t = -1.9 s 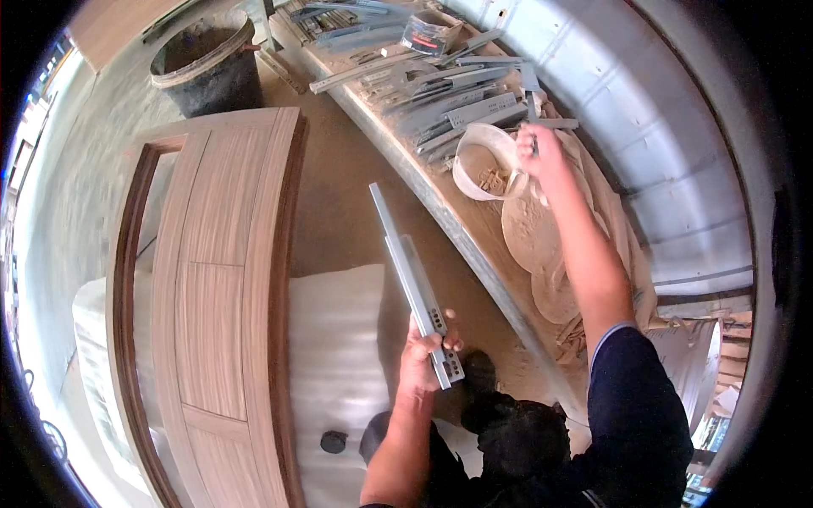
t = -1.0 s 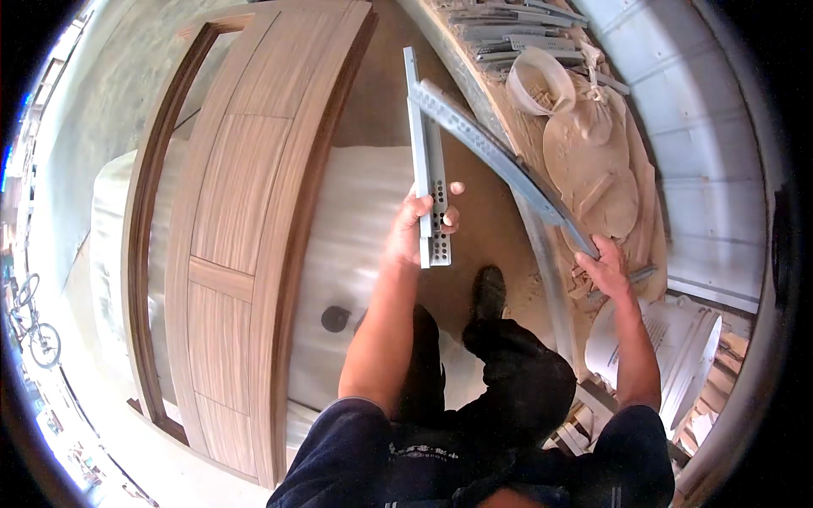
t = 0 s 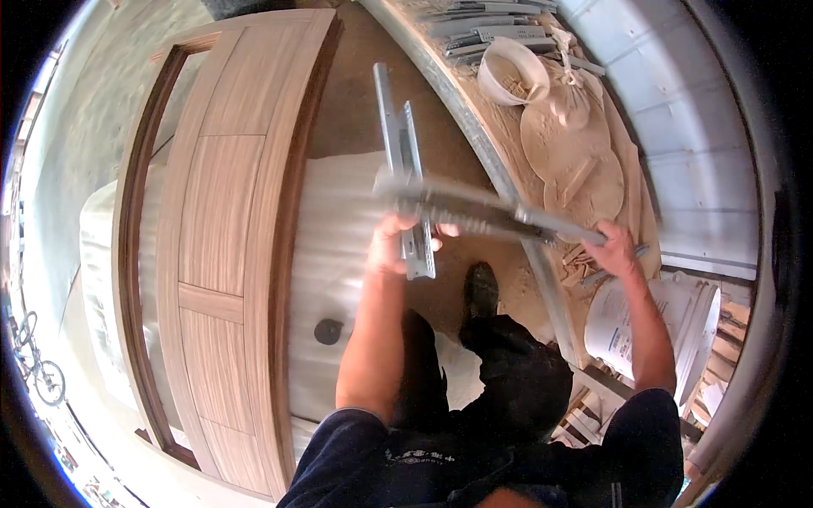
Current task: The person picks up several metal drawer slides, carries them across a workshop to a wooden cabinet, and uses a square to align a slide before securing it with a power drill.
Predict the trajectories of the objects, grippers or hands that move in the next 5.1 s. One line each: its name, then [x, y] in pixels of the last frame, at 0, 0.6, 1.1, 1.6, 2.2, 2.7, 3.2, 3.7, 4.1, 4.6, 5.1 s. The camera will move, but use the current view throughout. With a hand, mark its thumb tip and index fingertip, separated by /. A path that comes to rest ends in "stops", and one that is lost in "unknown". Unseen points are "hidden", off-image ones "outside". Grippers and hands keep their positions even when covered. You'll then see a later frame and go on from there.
metal drawer slide: [403, 168] [469, 191] [468, 193] [450, 195] [450, 189] [456, 188] [453, 188] [450, 188] [448, 186] stops
metal drawer slide: [489, 213] [504, 224] [504, 200] [489, 191] [491, 181] [493, 183] [489, 186] [483, 184] [479, 187] [487, 184] [474, 189]
left hand: [413, 216]/[435, 202] [474, 258]/[487, 227] [477, 266]/[500, 239] [475, 253]/[487, 229] [478, 249]/[484, 222] [481, 250]/[484, 226] [478, 251]/[484, 225] [477, 246]/[486, 219] [477, 248]/[487, 220] [477, 244]/[483, 218] [472, 245]/[476, 218]
right hand: [587, 239]/[595, 237] [566, 85]/[556, 79] [519, 61]/[526, 51] [489, 131]/[472, 131] [471, 137]/[479, 119] [474, 141]/[479, 126] [472, 142]/[475, 126] [479, 141]/[470, 129] [476, 161]/[466, 141] [482, 142]/[470, 136] [474, 145]/[460, 137]

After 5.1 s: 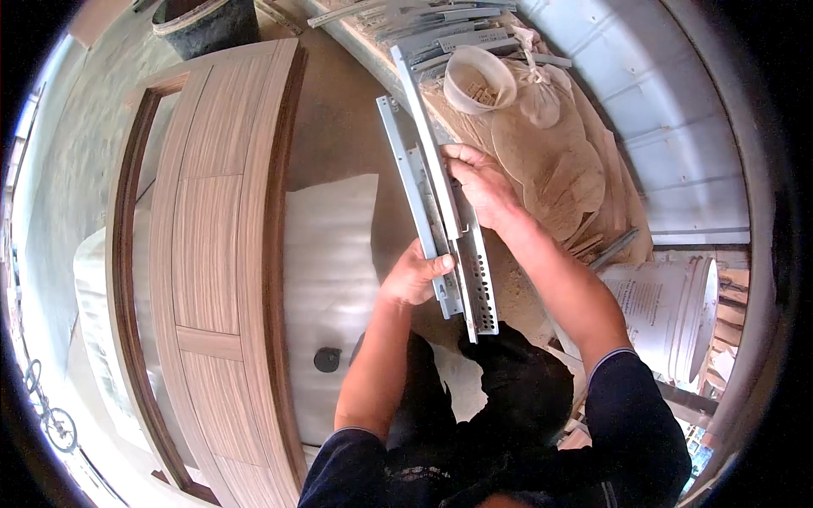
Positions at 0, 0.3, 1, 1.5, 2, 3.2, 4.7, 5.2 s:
metal drawer slide: [420, 206] [418, 206] [392, 210] [378, 199] [378, 203] [380, 212] [411, 205] [402, 198]
metal drawer slide: [451, 203] [449, 201] [398, 318] [433, 303] [434, 233] [421, 220] [441, 184] [443, 180]
left hand: [455, 261]/[457, 232] [452, 258]/[457, 228] [419, 230]/[431, 218] [411, 232]/[421, 210] [417, 229]/[422, 203] [427, 226]/[431, 204] [439, 231]/[445, 220] [425, 230]/[424, 208]
right hand: [446, 160]/[432, 154] [443, 160]/[430, 151] [441, 256]/[445, 264] [450, 298]/[448, 303] [452, 249]/[431, 206] [503, 241]/[479, 231] [451, 192]/[441, 188] [446, 198]/[440, 197]

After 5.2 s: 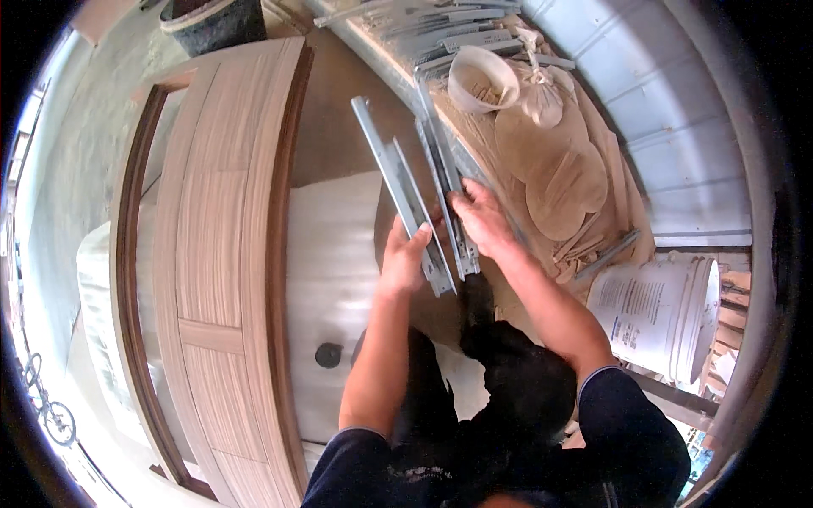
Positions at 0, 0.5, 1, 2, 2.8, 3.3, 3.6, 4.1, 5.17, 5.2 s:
metal drawer slide: [405, 194] [393, 203] [397, 195] [403, 215] [408, 212] [406, 209] [393, 205] [394, 200] [409, 203] [409, 203]
metal drawer slide: [446, 175] [416, 200] [423, 193] [558, 157] stops
metal drawer slide: hidden hidden hidden hidden [497, 21] [532, 62] [444, 153] [414, 186] [440, 180] [438, 182]
left hand: [429, 226]/[428, 205] [422, 226]/[426, 211] [421, 223]/[420, 216] [408, 219]/[402, 203] [418, 216]/[415, 205] [414, 219]/[412, 203] [404, 211]/[405, 190] [411, 212]/[404, 194] [423, 211]/[420, 193] [422, 210]/[419, 192]
right hand: [450, 195]/[444, 194] [440, 208]/[433, 212] [440, 237]/[440, 234] [458, 61]/[460, 43] [505, 14]/[502, 18] [578, 128]/[576, 102] [514, 232]/[504, 198] [466, 287]/[459, 236] [464, 231]/[450, 228] [463, 230]/[448, 227]

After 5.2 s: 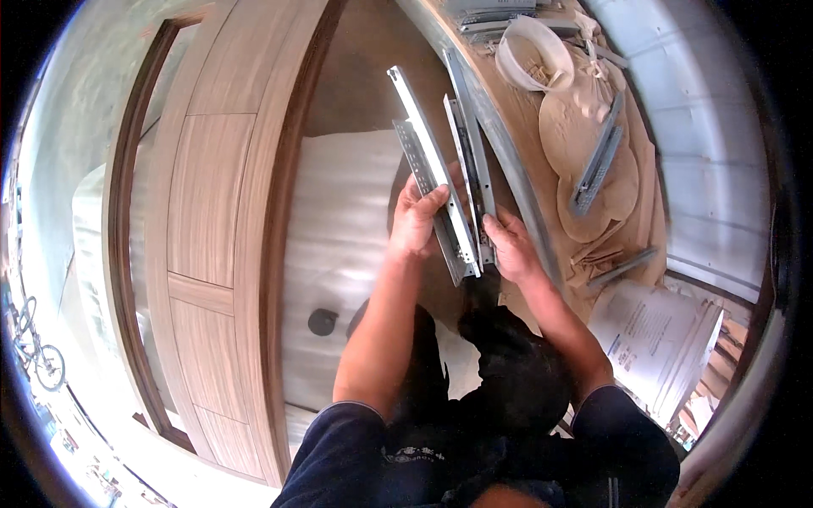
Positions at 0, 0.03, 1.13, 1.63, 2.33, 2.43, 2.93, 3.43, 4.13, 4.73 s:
metal drawer slide: [433, 175] [433, 175] [429, 181] [427, 185] [431, 186] [433, 186] [433, 185] [436, 187] [450, 189] [448, 185]
metal drawer slide: [598, 159] [598, 159] [598, 159] [598, 159] [598, 159] [598, 159] [598, 159] [598, 159] [598, 161] [617, 162]
metal drawer slide: [470, 155] [468, 156] [686, 157] [653, 163] [668, 166] [686, 172] [712, 184] [645, 182] [629, 196] [629, 196]
left hand: [448, 187]/[447, 166] [447, 186]/[445, 165] [444, 196]/[441, 177] [438, 194]/[437, 176] [441, 195]/[438, 177] [442, 194]/[439, 176] [443, 194]/[443, 180] [448, 198]/[445, 183] [463, 203]/[463, 189] [462, 202]/[460, 185]
right hand: [488, 215]/[471, 208] [487, 215]/[470, 207] [609, 189]/[598, 188] [603, 184]/[593, 185] [615, 188]/[604, 186] [626, 193]/[614, 187] [638, 167]/[630, 170] [609, 169]/[604, 172] [607, 155]/[605, 163] [614, 169]/[616, 168]

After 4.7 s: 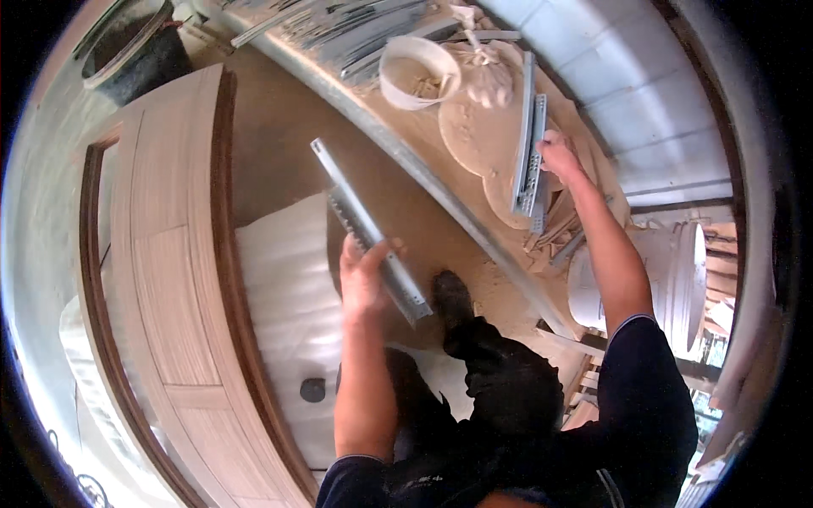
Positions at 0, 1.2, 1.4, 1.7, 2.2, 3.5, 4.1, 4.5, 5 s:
metal drawer slide: [371, 232] [402, 239] [393, 236] [393, 236] [389, 235] [377, 240] stops
metal drawer slide: [530, 140] [427, 255] [417, 241] [419, 242] [415, 236] [401, 234] [399, 231] [394, 236] [395, 228]
metal drawer slide: [540, 203] [540, 203] [540, 203] [540, 203] [540, 203] [480, 181] [408, 217] [402, 216] [397, 211]
left hand: [388, 244]/[383, 227] [430, 261]/[408, 236] [423, 260]/[401, 230] [421, 257]/[400, 228] [413, 249]/[397, 226] [403, 251]/[387, 226] [399, 248]/[385, 221] stops
right hand: [536, 144]/[539, 142] [424, 235]/[426, 230] [416, 226]/[406, 201] [411, 219]/[412, 210] [405, 203]/[412, 187] [496, 212]/[501, 214] [436, 237]/[432, 229] stops

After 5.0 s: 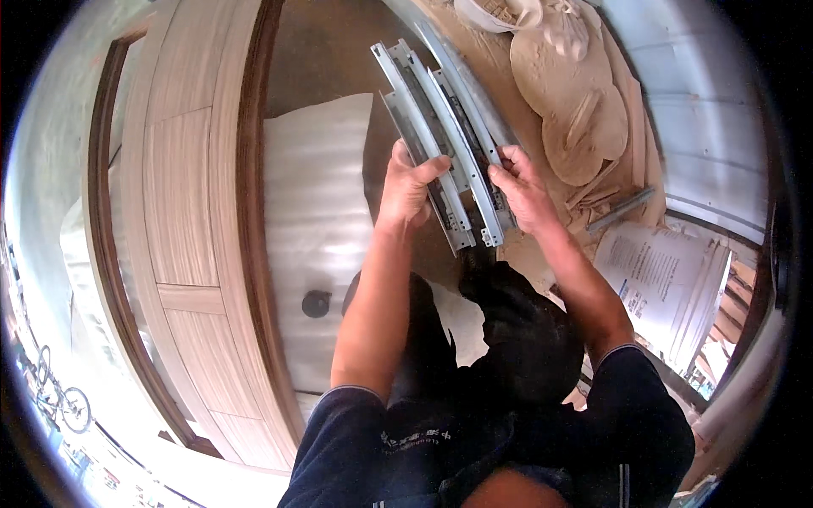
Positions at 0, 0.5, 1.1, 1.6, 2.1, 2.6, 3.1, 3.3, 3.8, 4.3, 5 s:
metal drawer slide: [422, 147] [424, 145] [413, 147] [408, 147] [411, 147] [411, 141] [401, 141] [406, 141] [397, 140] stops
metal drawer slide: [453, 140] [468, 160] [603, 103] [581, 98] [581, 59] stops
metal drawer slide: [467, 117] [487, 112] [637, 145] [598, 109] [595, 65] stops
metal drawer slide: hidden hidden hidden outside outside outside outside outside [435, 21] [442, 57] [461, 65]
left hand: [450, 161]/[438, 133] [446, 165]/[441, 138] [437, 162]/[431, 144] [432, 160]/[420, 141] [436, 157]/[423, 139] [438, 153]/[425, 138] [428, 150]/[412, 135] [430, 150]/[417, 134] [421, 148]/[405, 133] stops
right hand: [489, 168]/[487, 157] [503, 195]/[494, 162] [607, 196]/[595, 176] [574, 117]/[566, 123] outside outside outside outside [466, 89]/[458, 91] [477, 129]/[464, 109] [489, 142]/[479, 134]

